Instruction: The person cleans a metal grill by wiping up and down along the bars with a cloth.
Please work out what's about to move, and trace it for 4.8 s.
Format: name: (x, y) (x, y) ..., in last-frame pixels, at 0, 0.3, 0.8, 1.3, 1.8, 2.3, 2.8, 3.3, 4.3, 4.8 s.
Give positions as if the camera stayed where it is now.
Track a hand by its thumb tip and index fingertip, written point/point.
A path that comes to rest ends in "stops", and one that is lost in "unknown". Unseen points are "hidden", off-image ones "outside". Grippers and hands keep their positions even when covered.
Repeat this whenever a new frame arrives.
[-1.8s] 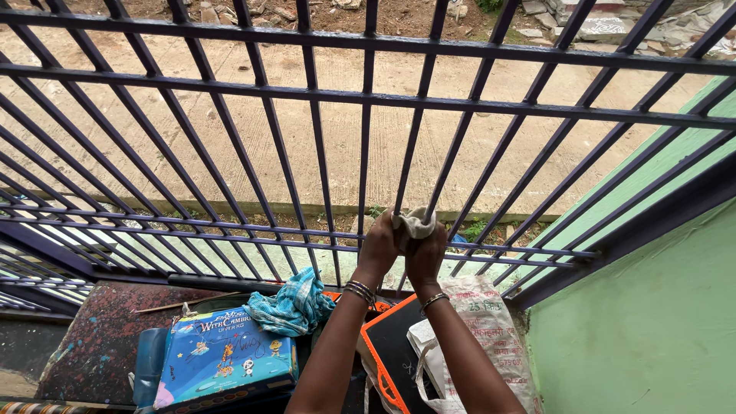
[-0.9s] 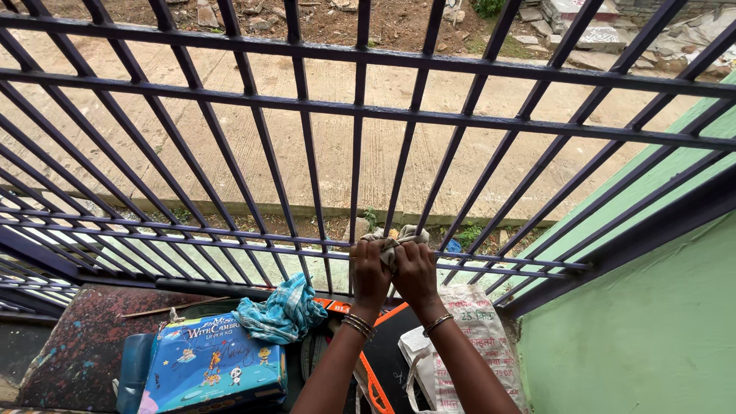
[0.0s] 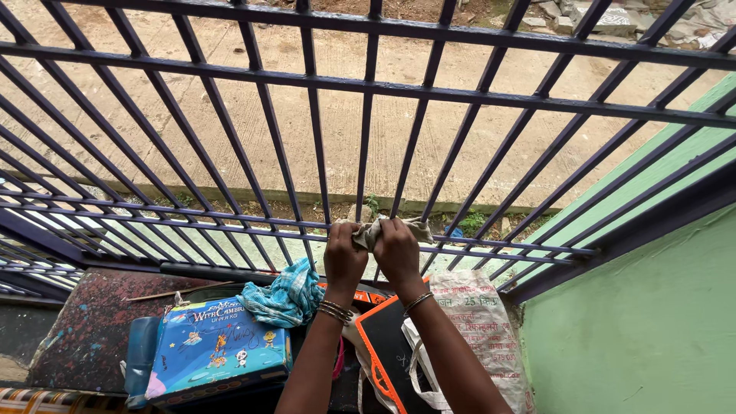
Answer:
grey-beige cleaning cloth: (379, 232) (419, 241) (419, 234) (416, 205) (430, 147) (422, 174) (424, 169) (430, 154) (369, 208) (340, 123)
left hand: (361, 238)/(355, 229) (402, 256)/(403, 241) (398, 213)/(388, 209) (407, 201)/(406, 188) (425, 128)/(424, 116) (409, 167)/(409, 164) (412, 154)/(415, 144) (415, 141)/(419, 134) (346, 200)/(325, 196) (328, 116)/(313, 101)
right hand: (384, 235)/(384, 228) (431, 260)/(433, 259) (458, 229)/(454, 227) (421, 211)/(436, 209) (453, 131)/(447, 125) (441, 162)/(436, 157) (445, 156)/(440, 149) (449, 147)/(445, 141) (387, 206)/(389, 199) (350, 123)/(358, 114)

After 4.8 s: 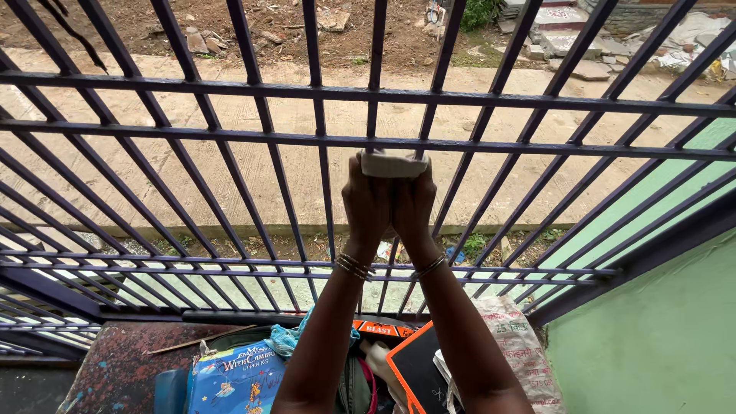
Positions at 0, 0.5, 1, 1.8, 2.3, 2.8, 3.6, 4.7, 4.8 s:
grey-beige cleaning cloth: (392, 168) (390, 219) (394, 175) (371, 129) (488, 126) (333, 131) (322, 136) (695, 128) outside
left hand: (383, 163)/(365, 150) (381, 216)/(381, 207) (382, 165)/(366, 154) (351, 157)/(319, 118) (453, 156)/(462, 134) (272, 149)/(259, 130) (280, 145)/(265, 125) (637, 150)/(651, 127) (680, 151)/(692, 131)
right hand: (402, 168)/(406, 159) (400, 217)/(400, 212) (415, 157)/(423, 160) (354, 152)/(356, 131) (465, 137)/(473, 115) (285, 147)/(280, 119) (296, 157)/(285, 135) (662, 129)/(663, 119) (705, 132)/(711, 122)

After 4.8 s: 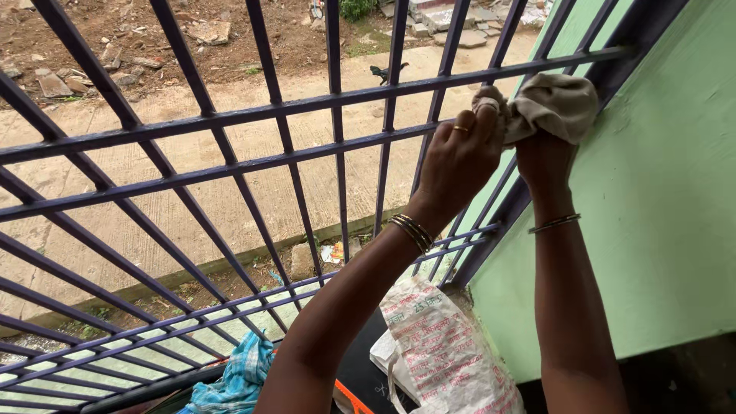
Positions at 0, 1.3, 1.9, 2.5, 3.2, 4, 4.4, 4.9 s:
grey-beige cleaning cloth: (541, 109) (513, 131) (406, 160) (452, 155) (315, 121) (274, 102) (243, 120) (45, 159)
left hand: (489, 135)/(493, 116) (445, 147)/(444, 144) (328, 164)/(325, 154) (397, 175)/(392, 178) (284, 150)/(254, 109) (285, 134)/(244, 94) (235, 152)/(216, 132) (17, 185)/outside
right hand: (512, 112)/(515, 103) (496, 136)/(521, 113) (391, 166)/(409, 137) (396, 169)/(416, 148) (308, 150)/(313, 125) (300, 153)/(326, 109) (242, 160)/(244, 125) (52, 199)/(27, 171)

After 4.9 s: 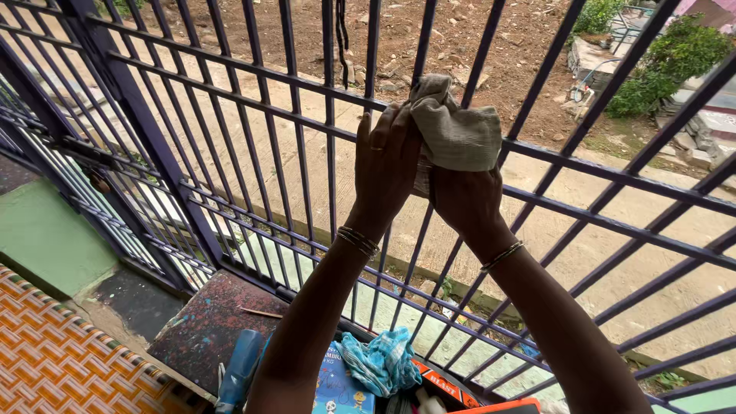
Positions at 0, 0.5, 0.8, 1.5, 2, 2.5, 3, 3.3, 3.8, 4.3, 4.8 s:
grey-beige cleaning cloth: (451, 129) (357, 80) (274, 48) (414, 84) (421, 154) (290, 115) (222, 70) (290, 106) (381, 152) (262, 115) (193, 66)
left hand: (419, 138)/(417, 114) (327, 101)/(324, 88) (280, 94)/(260, 84) (399, 125)/(384, 83) (398, 160)/(414, 136) (271, 120)/(256, 92) (203, 84)/(189, 72) (275, 112)/(268, 101) (367, 161)/(365, 145) (233, 111)/(239, 105) (172, 87)/(156, 63)
right hand: (435, 156)/(438, 132) (347, 106)/(341, 88) (257, 79)/(249, 57) (386, 112)/(394, 98) (415, 174)/(422, 151) (289, 125)/(282, 108) (210, 88)/(216, 77) (287, 119)/(289, 101) (392, 163)/(385, 142) (273, 116)/(264, 100) (176, 88)/(177, 80)

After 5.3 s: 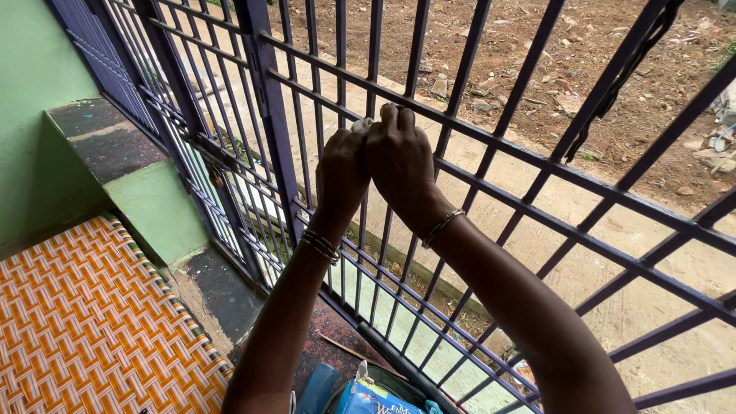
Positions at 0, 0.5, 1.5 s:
grey-beige cleaning cloth: (366, 124) (373, 133) (487, 185)
left hand: (374, 145)/(364, 127) (370, 136)/(368, 134) (480, 195)/(477, 182)
right hand: (380, 140)/(388, 136) (376, 142)/(383, 136) (492, 203)/(500, 177)

